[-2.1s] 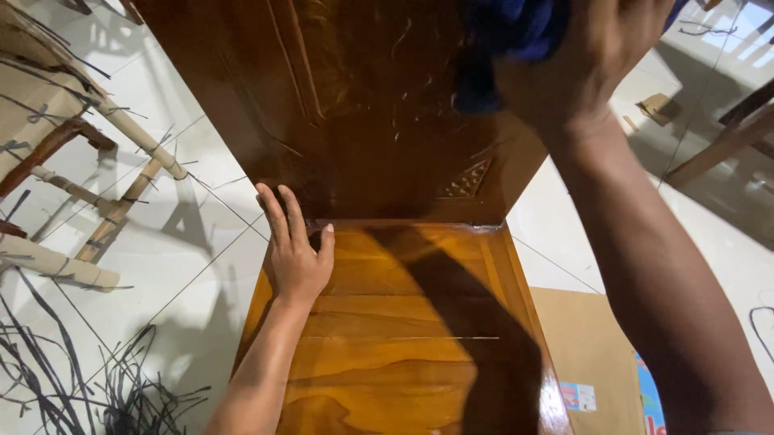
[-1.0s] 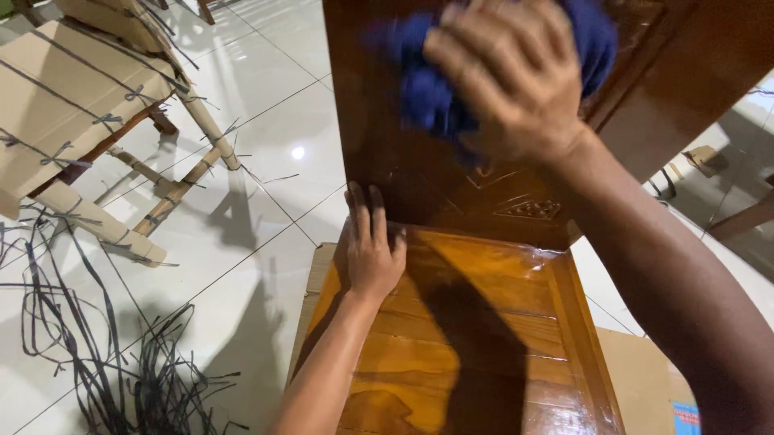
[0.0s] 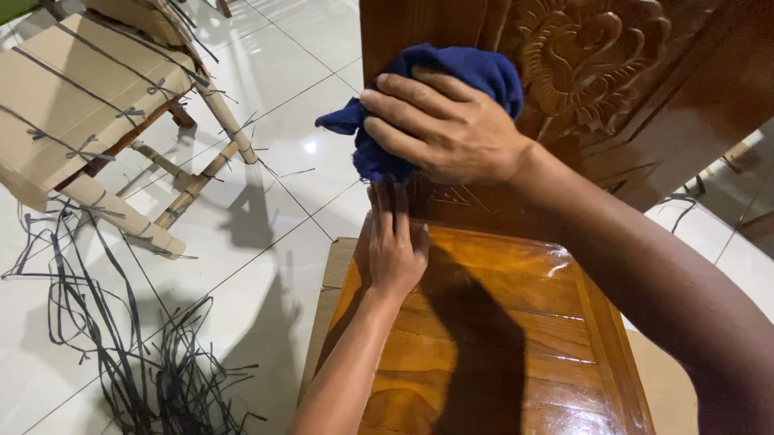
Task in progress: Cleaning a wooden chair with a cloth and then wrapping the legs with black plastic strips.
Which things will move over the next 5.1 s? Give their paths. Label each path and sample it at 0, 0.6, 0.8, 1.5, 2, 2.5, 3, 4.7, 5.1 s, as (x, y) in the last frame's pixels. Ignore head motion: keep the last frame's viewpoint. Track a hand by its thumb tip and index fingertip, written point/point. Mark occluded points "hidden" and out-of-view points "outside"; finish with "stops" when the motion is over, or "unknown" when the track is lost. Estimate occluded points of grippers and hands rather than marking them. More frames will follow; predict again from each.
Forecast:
blue cloth: (426, 97) (510, 118) (570, 87) (570, 111) (627, 88) (634, 107) (705, 90) outside outside
varnished wooden chair: (484, 236) (482, 233) (484, 238) (482, 238) (481, 235) (485, 236) (476, 230) (486, 212) (488, 220)
left hand: (423, 229)/(403, 197) (417, 230)/(397, 191) (420, 227)/(396, 188) (423, 231)/(406, 191) (425, 232)/(403, 191) (426, 232)/(407, 189) (425, 273)/(406, 233) (432, 261)/(421, 228) (431, 262)/(420, 224)
right hand: (391, 137)/(369, 115) (487, 133)/(474, 118) (533, 85)/(557, 59) (530, 118)/(553, 87) (573, 80)/(625, 61) (583, 100)/(618, 79) (628, 103)/(706, 67) outside outside

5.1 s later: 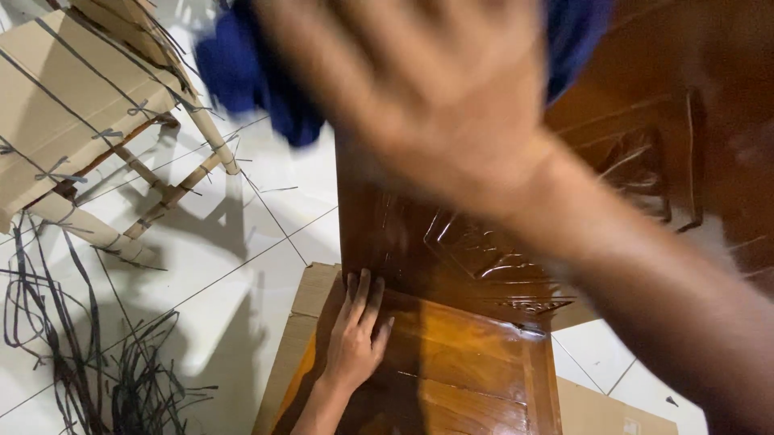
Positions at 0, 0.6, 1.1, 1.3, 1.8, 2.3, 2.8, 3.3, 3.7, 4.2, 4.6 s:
blue cloth: (290, 73) (435, 318) (540, 404) (556, 413) (547, 397) (497, 363) (411, 333) (451, 383) outside outside outside
varnished wooden chair: (453, 284) (462, 302) (459, 323) (458, 327) (462, 321) (466, 322) (477, 324) (468, 321) (458, 329) (449, 366) outside
left hand: (391, 320)/(381, 282) (382, 301)/(372, 283) (382, 287)/(383, 267) (385, 287)/(386, 266) (383, 280)/(383, 269) (366, 274)/(373, 258) (356, 279)/(362, 260) (376, 278)/(380, 270) (385, 289)/(386, 284) (401, 392)/(407, 376) outside
right hand: (262, 8)/outside (405, 308)/(385, 281) (516, 349)/(537, 310) (528, 349)/(559, 322) (530, 341)/(556, 319) (482, 314)/(512, 298) (378, 297)/(407, 268) (437, 328)/(455, 299) (560, 346)/(590, 336) outside outside

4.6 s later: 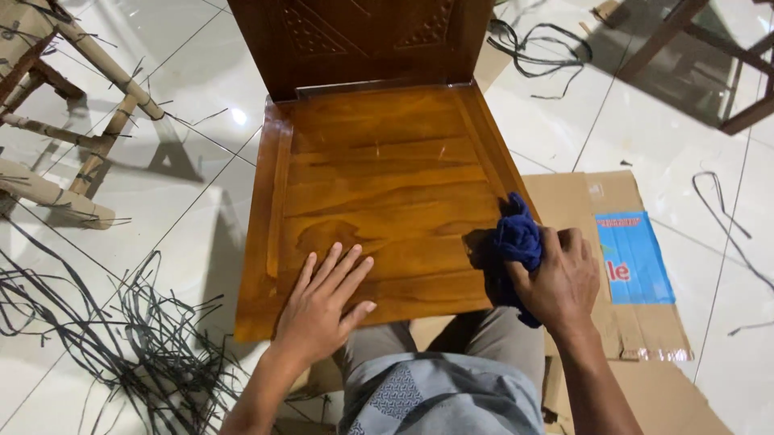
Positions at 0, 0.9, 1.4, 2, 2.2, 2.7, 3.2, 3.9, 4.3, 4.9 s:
blue cloth: (518, 244) (597, 349) (564, 365) (545, 341) stops
varnished wooden chair: (375, 157) (386, 176) (380, 171) (377, 169) (371, 173) (368, 177) (335, 150) (322, 144) (309, 143) (247, 153)
left hand: (375, 305)/(370, 258) (384, 330)/(366, 274) (375, 330)/(358, 278) (372, 331)/(351, 275) (350, 309)/(355, 269) (330, 304)/(348, 259) (261, 243)/(265, 194) (344, 240)/(298, 226) (315, 239)/(286, 221) (178, 246)/(182, 226)
right hand: (512, 258)/(540, 231) (577, 343)/(600, 332) (555, 362)/(574, 359) (538, 322)/(540, 317) (522, 303)/(520, 286) (484, 299)/(489, 283) (414, 296)/(414, 257) (381, 291)/(389, 260) (365, 294)/(369, 262) (373, 276)/(376, 250)

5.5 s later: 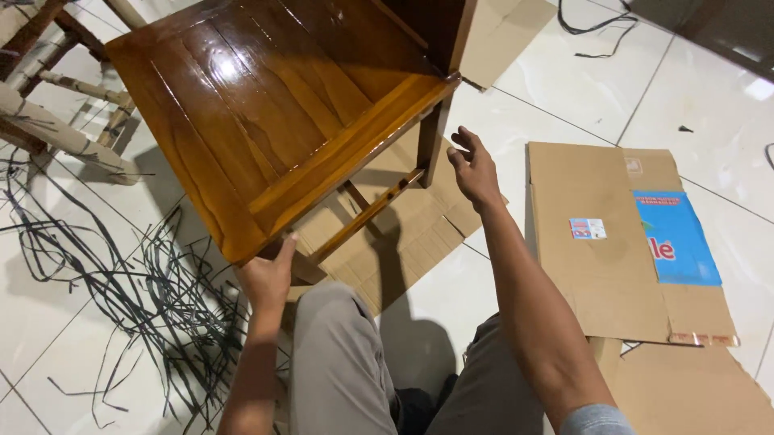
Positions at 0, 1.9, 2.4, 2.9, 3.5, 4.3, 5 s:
varnished wooden chair: (284, 103) (305, 121) (302, 142) (309, 144) (273, 136) stops
small folded cardboard piece: (607, 360) (607, 360) (607, 360) (607, 360) (607, 360) (598, 338) (647, 366)
right hand: (449, 149)/(460, 129) (423, 166)/(433, 148) (435, 175)/(445, 166) (436, 182)/(450, 165) (427, 255)/(438, 235) (591, 351)/(608, 359) (679, 406)/(700, 404)

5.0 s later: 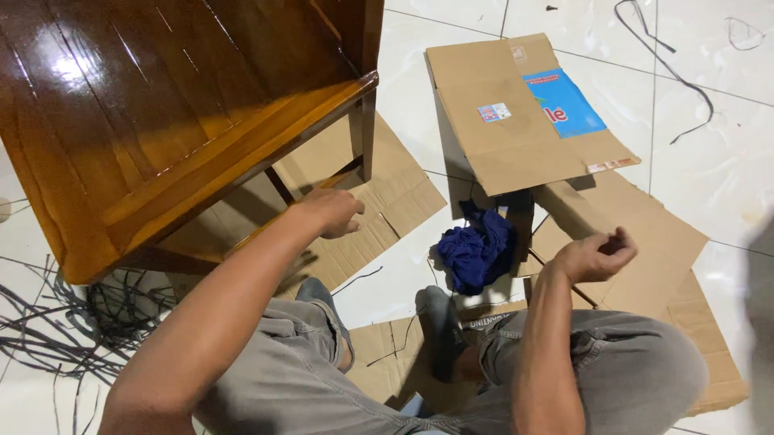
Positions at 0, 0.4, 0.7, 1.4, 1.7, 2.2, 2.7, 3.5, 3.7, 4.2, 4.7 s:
small folded cardboard piece: (574, 215) (546, 214) (419, 198) (368, 170) (366, 152) (367, 147) (374, 150) (371, 162) (372, 171) (364, 186) (362, 181)
left hand: (354, 227)/(357, 215) (366, 212)/(377, 193) (407, 215)/(423, 142) (365, 173)/(360, 159) (375, 151)/(358, 149) (375, 147)/(350, 144) (370, 147)/(377, 155) (362, 134)/(349, 160) (362, 149)/(347, 177) (357, 172)/(343, 194) (357, 213)/(342, 197)
right hand: (603, 238)/(617, 229) (589, 219)/(602, 210) (463, 177)/(460, 165) (390, 142)/(388, 133) (390, 123)/(387, 118) (381, 133)/(373, 100) (369, 148)/(365, 115) (356, 153)/(358, 119) (356, 161)/(358, 127) (361, 176)/(356, 140) (354, 185)/(360, 160)

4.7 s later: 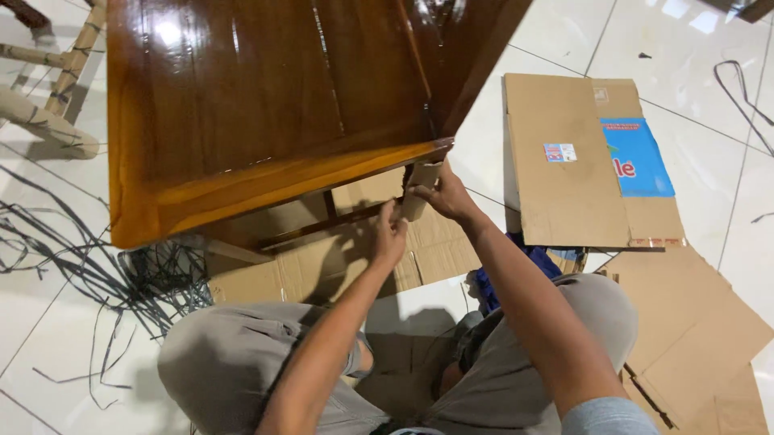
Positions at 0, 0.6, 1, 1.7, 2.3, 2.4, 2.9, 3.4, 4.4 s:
small folded cardboard piece: (418, 191) (417, 192) (417, 187) (428, 169) stops
bundle of black plastic strips: (145, 272) (145, 272) (145, 272) (145, 272) (145, 272) (145, 272) (145, 272) (145, 272) (97, 282)
left hand: (403, 219)/(391, 201) (366, 254)/(365, 241) (338, 272)/(339, 261) (282, 297)/(271, 296) (287, 317)/(267, 313) (287, 320)/(266, 318) (291, 299)/(280, 300) (293, 289)/(280, 281) (183, 297)/(160, 291)
right hand: (409, 193)/(419, 169) (411, 195)/(426, 161) (402, 195)/(429, 162) (410, 230)/(442, 209) (371, 277)/(377, 254) (365, 279)/(375, 258) (355, 283)/(353, 262) (353, 308)/(348, 285) (344, 345)/(342, 295)

